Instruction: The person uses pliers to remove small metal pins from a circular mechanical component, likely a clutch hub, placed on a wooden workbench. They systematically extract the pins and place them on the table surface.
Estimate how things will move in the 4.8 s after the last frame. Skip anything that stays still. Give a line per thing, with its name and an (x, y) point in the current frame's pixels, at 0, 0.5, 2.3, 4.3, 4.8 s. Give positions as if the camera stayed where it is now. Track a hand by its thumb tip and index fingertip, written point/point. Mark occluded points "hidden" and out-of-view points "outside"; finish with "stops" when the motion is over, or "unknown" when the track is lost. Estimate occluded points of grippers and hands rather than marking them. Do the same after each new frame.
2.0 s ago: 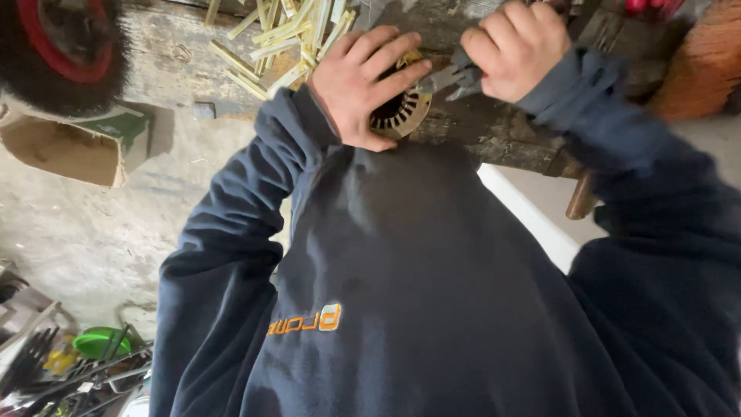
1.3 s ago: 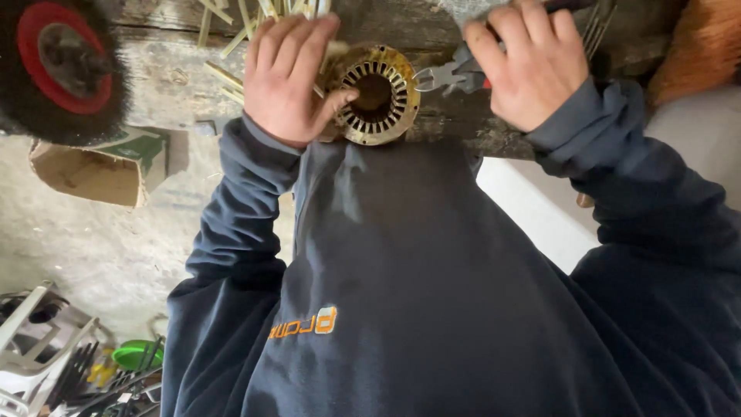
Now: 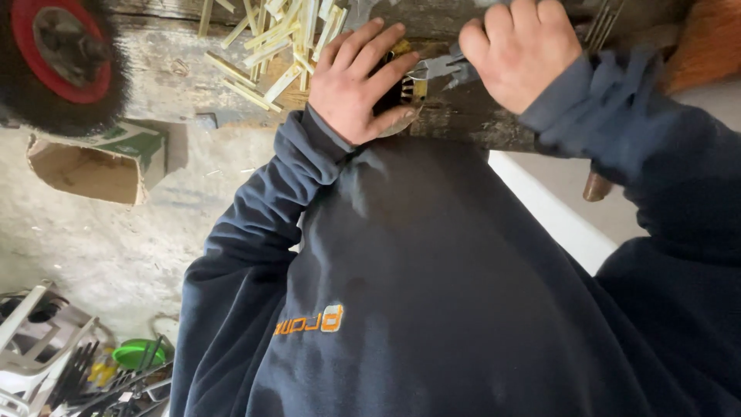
pliers with red and black handles: (456, 67) (472, 60) hidden (445, 35) (485, 69)
left hand: (406, 112)/(410, 53) (410, 110)/(411, 52) (352, 70)/(350, 54) (413, 126)/(392, 33) (391, 143)/(426, 50)
right hand: (491, 46)/(501, 46) (512, 40)/(502, 29) unknown

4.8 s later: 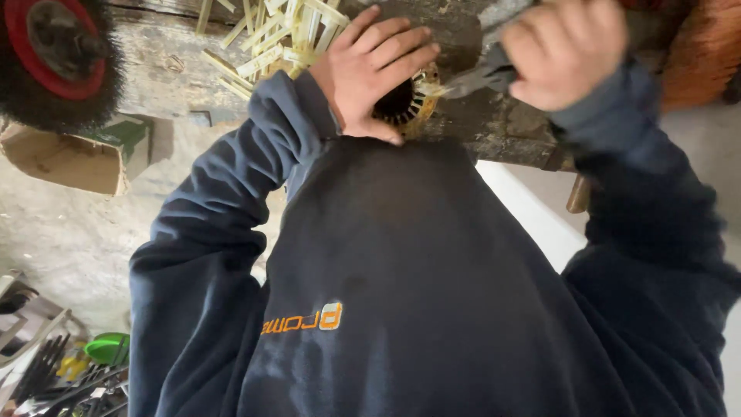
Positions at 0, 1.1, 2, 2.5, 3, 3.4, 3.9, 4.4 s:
pliers with red and black handles: (491, 73) (462, 62) (458, 44) (473, 31) (464, 26) (488, 64) (462, 47) (448, 56)
round slotted metal hub: (391, 93) (378, 88) (385, 85) (380, 85) (394, 84) (382, 98) (387, 88) (374, 94)
pale yellow pin strip: (430, 89) (299, 57) (299, 57) hidden hidden hidden hidden hidden
pale yellow pin strip: hidden hidden hidden (366, 71) (311, 50) hidden hidden hidden
pale yellow pin strip: hidden hidden hidden hidden hidden (430, 86) (354, 41) hidden
left hand: (394, 143)/(436, 51) (409, 100)/(413, 33) (407, 104)/(403, 37) (361, 82)/(366, 57) (418, 127)/(404, 31) (383, 140)/(411, 49) (353, 72)/(335, 10) (402, 101)/(400, 42)
right hand: (519, 59)/(523, 33) (487, 54)/(478, 32) (483, 34)/(471, 19) (540, 1)/outside outside (480, 48)/(507, 15) (510, 23)/(486, 1) (483, 39)/(465, 21)

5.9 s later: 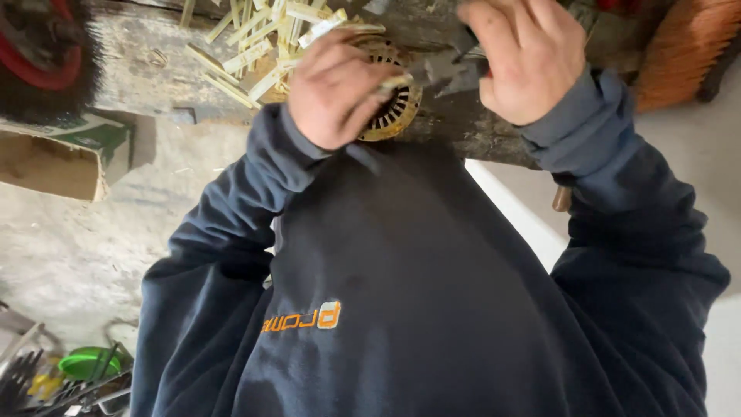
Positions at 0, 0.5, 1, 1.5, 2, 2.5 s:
pliers with red and black handles: (461, 66) (455, 59) (449, 52) (462, 59) (445, 51) hidden
left hand: (386, 102)/(390, 67) (406, 142)/(387, 47) (377, 136)/(402, 49) (402, 118)/(411, 49) (334, 94)/(311, 31) (395, 141)/(389, 52)

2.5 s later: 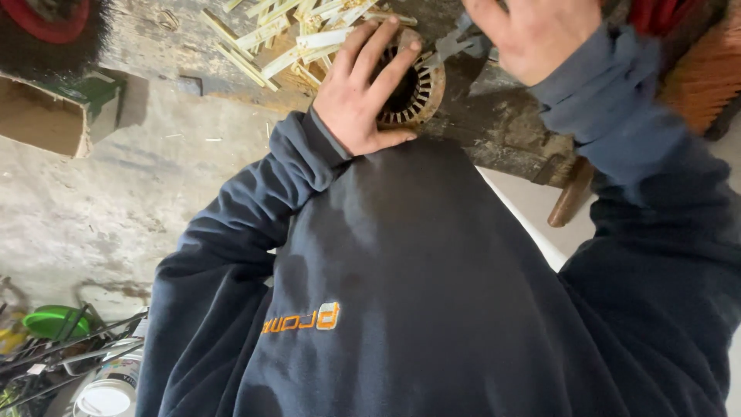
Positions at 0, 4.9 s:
round slotted metal hub: (396, 85) (378, 86)
left hand: (409, 137)/(414, 44) (308, 59)/(304, 10)

